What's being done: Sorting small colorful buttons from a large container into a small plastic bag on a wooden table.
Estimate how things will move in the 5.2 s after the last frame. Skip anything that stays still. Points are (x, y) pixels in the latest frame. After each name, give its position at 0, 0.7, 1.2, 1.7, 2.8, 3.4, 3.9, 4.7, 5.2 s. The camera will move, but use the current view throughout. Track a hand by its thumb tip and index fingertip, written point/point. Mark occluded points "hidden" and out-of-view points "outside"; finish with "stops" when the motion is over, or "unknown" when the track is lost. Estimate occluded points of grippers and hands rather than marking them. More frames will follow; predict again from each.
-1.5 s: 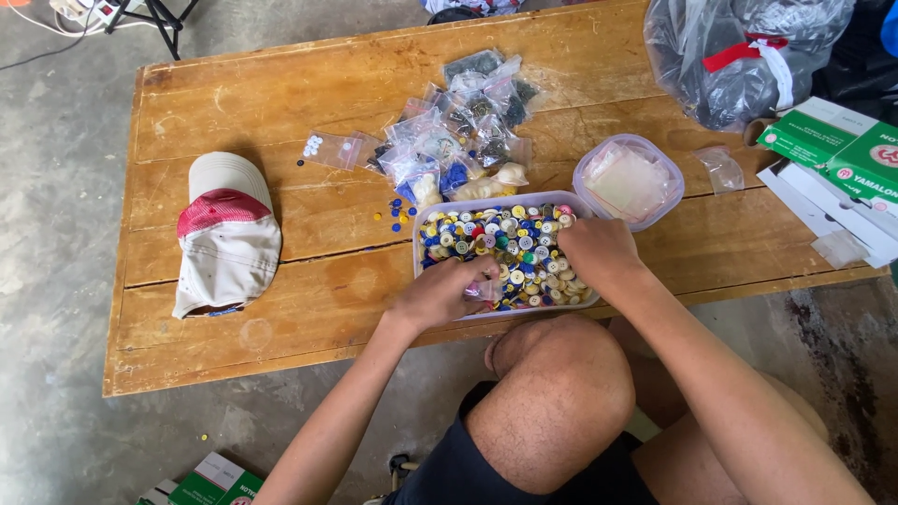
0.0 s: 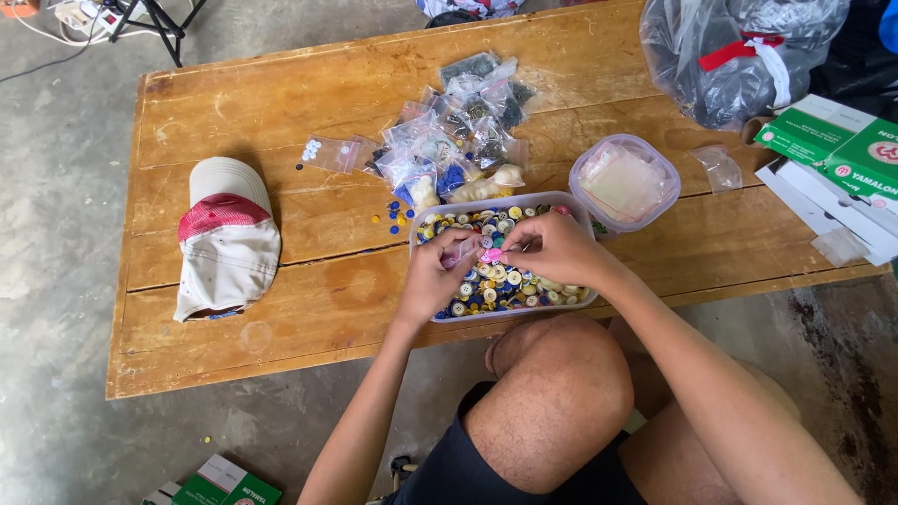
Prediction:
small clear zip bag with pink buttons: (460, 252) (450, 251) (453, 244) (447, 237) (440, 234) (454, 234) (455, 235) (472, 253) (472, 258)
pink button: (492, 254) (476, 240) (476, 233) hidden hidden hidden hidden hidden hidden
small pink button: hidden hidden hidden hidden (516, 218) (517, 221) (517, 224) (500, 236) (483, 251)
left hand: (485, 253)/(487, 236) (477, 249)/(471, 234) (477, 250)/(475, 233) (447, 227)/(464, 222) (448, 224)/(458, 226) (470, 238)/(462, 206) (470, 237)/(465, 207) (497, 272)/(488, 228) (495, 273)/(487, 235)
right hand: (504, 258)/(501, 253) (483, 248)/(481, 242) (486, 231)/(474, 222) (542, 222)/(535, 211) (515, 225)/(513, 214) (546, 231)/(541, 222) (518, 227)/(516, 224) (500, 241)/(493, 228) (486, 248)/(481, 242)

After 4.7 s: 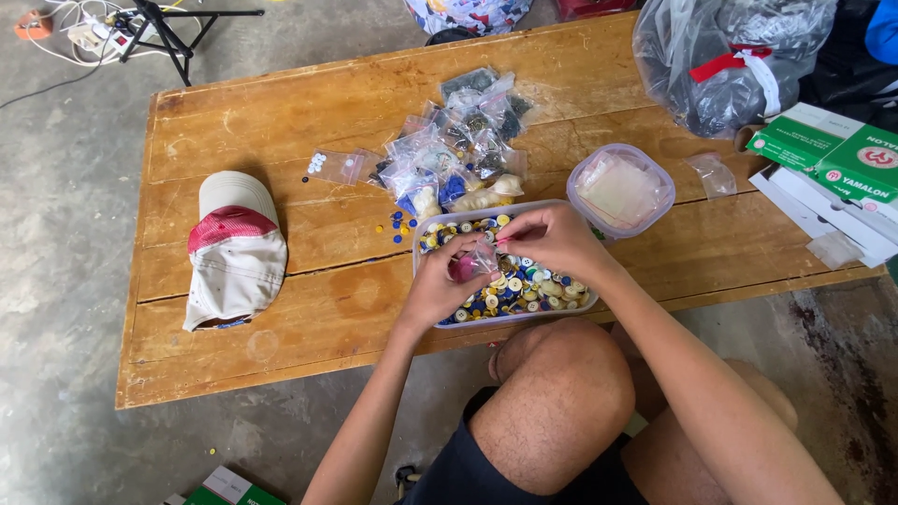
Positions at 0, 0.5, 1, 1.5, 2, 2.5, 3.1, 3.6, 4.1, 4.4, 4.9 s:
small clear zip bag with pink buttons: (474, 260) (475, 265) (462, 243) (464, 228) (450, 230) (486, 239) (476, 244) (475, 246) (471, 244) (468, 242) (463, 241)
small pink button: (501, 243) (485, 258) hidden hidden hidden hidden hidden hidden hidden hidden hidden
pink button: hidden hidden hidden hidden hidden (509, 237) (506, 243) (507, 241) (500, 242) (497, 240) (489, 235)
left hand: (499, 278)/(490, 235) (497, 279)/(489, 242) (468, 243)/(479, 230) (465, 225)/(478, 224) (458, 217)/(474, 212) (512, 254)/(509, 237) (500, 248)/(503, 240) (499, 249)/(502, 241) (494, 239)/(496, 235) (493, 240)/(495, 231) (485, 237)/(488, 226)
right hand: (502, 248)/(495, 235) (488, 255)/(483, 249) (559, 237)/(555, 233) (549, 243)/(556, 242) (544, 242)/(542, 233) (513, 237)/(507, 226) (514, 250)/(500, 235) (518, 242)/(503, 224) (539, 233)/(526, 218) (542, 230)/(540, 218) (546, 224)/(539, 219)

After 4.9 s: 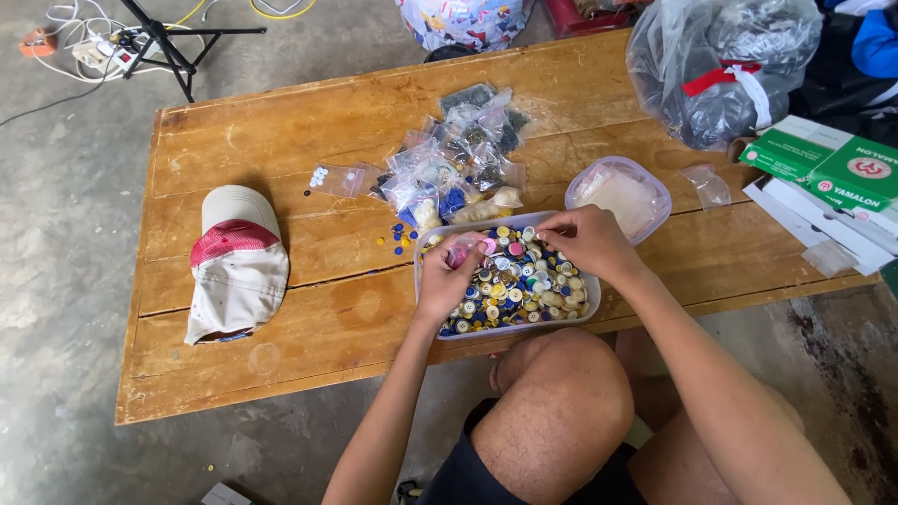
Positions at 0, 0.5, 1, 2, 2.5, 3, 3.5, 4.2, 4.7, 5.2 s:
small clear zip bag with pink buttons: (463, 251) (461, 249) (468, 251) (482, 257) (442, 244) (468, 260) (453, 259) (466, 263) (469, 274) (469, 272)
left hand: (484, 247)/(488, 237) (483, 243)/(484, 235) (495, 250)/(491, 238) (481, 243)/(498, 237) (469, 243)/(453, 235) (475, 267)/(473, 258) (471, 260)/(463, 252) (468, 269)/(473, 253) (471, 279)/(478, 265) (468, 281)/(478, 264)
right hand: (545, 233)/(538, 229) (517, 253)/(515, 247) (507, 249)/(501, 238) (493, 238)/(481, 233) (483, 293)/(476, 260) (523, 272)/(517, 260) (545, 290)/(559, 295) (499, 256)/(496, 253) (508, 268)/(513, 268) (490, 269)/(490, 255)

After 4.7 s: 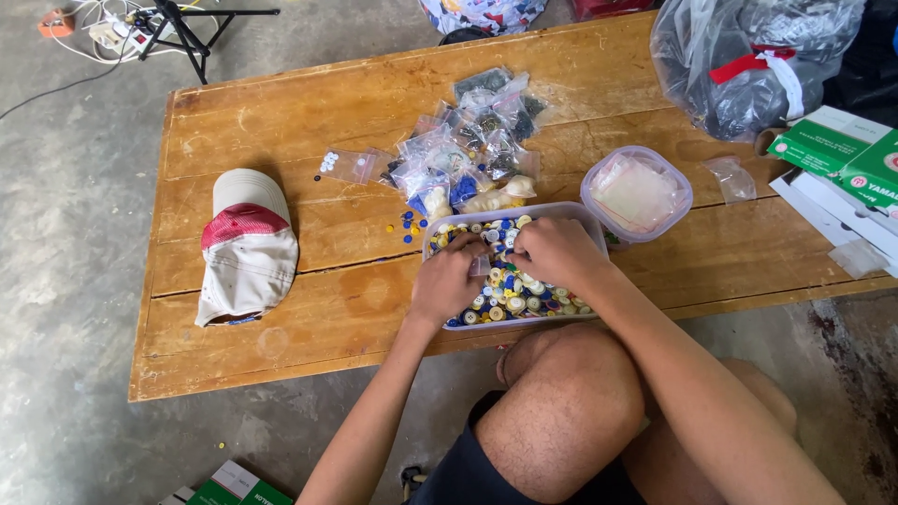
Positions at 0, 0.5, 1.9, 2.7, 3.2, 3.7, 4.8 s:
small clear zip bag with pink buttons: (480, 265) (479, 263) (449, 246) hidden hidden hidden (494, 247)
left hand: (481, 271)/(489, 256) (478, 273)/(489, 255) (471, 230)/(480, 224) (444, 274)/(449, 266) (454, 272)/(459, 259) (447, 261)/(453, 251) (529, 248)/(519, 229)
right hand: (519, 260)/(525, 260) (501, 261)/(501, 246) (511, 236)/(504, 227) (510, 268)/(509, 270) (514, 266)/(508, 267) (510, 267)/(504, 263) (517, 228)/(511, 221)

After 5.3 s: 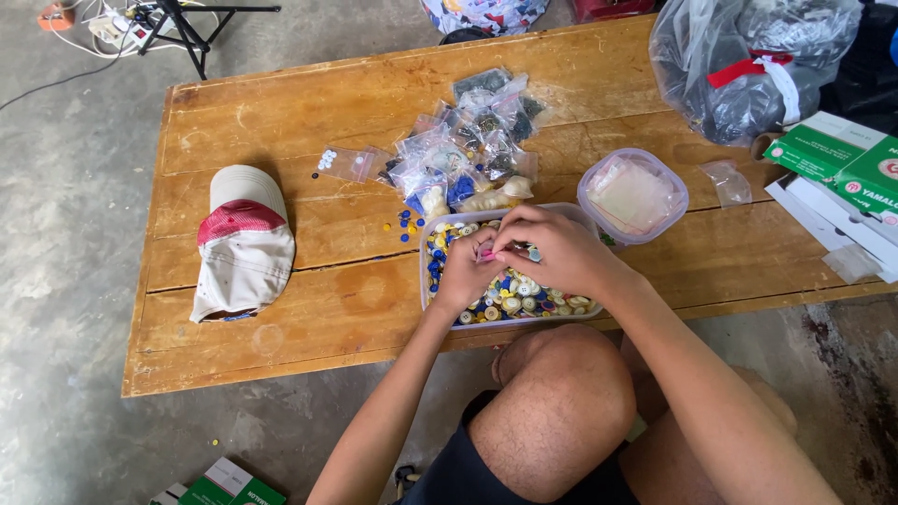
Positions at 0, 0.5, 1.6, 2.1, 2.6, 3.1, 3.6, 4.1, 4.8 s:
small clear zip bag with pink buttons: (487, 252) (486, 241) (460, 226) (453, 238) (448, 234) (466, 237) (464, 236) (460, 234) (459, 224)
left hand: (516, 248)/(510, 253) (513, 259)/(505, 223) (472, 231)/(477, 233) (475, 229)/(474, 246) (466, 234)/(484, 225) (482, 239)/(484, 227) (481, 232)/(479, 239) (476, 227)/(480, 235) (450, 217)/(473, 230)
right hand: (502, 253)/(503, 253) (512, 238)/(513, 237) (535, 246)/(543, 227) (514, 252)/(512, 236) (514, 243)/(542, 226) (516, 248)/(520, 231) (529, 241)/(515, 219) (526, 244)/(547, 235) (523, 241)/(505, 229)

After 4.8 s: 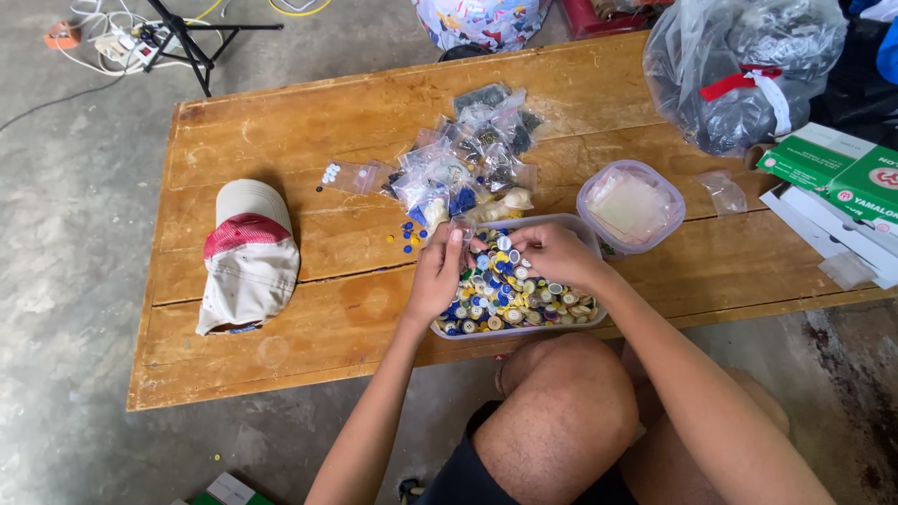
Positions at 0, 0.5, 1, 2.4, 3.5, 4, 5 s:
small clear zip bag with pink buttons: (462, 237) (459, 243) (455, 243) (414, 249) (397, 220) (457, 241) (469, 245)
left hand: (453, 230)/(475, 242) (462, 240)/(475, 238) (460, 241)/(473, 238) (413, 244)/(409, 232) (411, 227)/(387, 206) (468, 247)/(452, 214) (482, 259)/(460, 230)
right hand: (524, 252)/(506, 241) (532, 249)/(510, 242) (545, 266)/(540, 254) (481, 300)/(452, 291) (462, 300)/(448, 283) (511, 279)/(508, 269) (494, 231)/(487, 241)

